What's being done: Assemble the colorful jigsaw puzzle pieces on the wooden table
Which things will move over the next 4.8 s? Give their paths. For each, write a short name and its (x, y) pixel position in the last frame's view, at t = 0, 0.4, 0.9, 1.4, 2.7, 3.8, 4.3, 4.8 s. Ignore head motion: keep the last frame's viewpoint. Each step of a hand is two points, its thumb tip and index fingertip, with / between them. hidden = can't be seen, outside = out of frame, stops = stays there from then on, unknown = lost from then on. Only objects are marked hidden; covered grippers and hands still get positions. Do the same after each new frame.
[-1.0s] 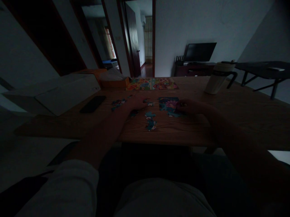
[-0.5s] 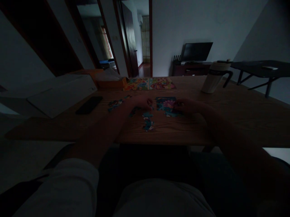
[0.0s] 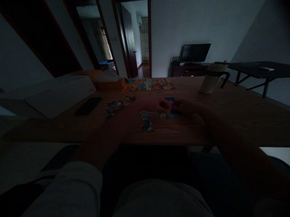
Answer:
pale pink and teal jigsaw piece: (163, 116) (166, 122) (168, 122) stops
left hand: (167, 112)/(170, 113) (172, 128)/(168, 117) (168, 128)/(172, 118) (171, 128)/(170, 118) (172, 124)/(169, 120) (149, 115)/(147, 109) (149, 120)/(148, 113) (120, 105)/(117, 104)
right hand: (172, 109)/(171, 109) (172, 109)/(171, 110) (172, 109)/(170, 108) (172, 109)/(171, 108) (172, 109)/(171, 109) (167, 107)/(167, 104) (168, 107)/(168, 106) (169, 108)/(170, 109)

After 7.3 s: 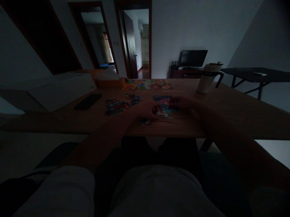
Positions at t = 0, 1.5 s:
left hand: (157, 119)/(161, 111) (159, 119)/(164, 117)

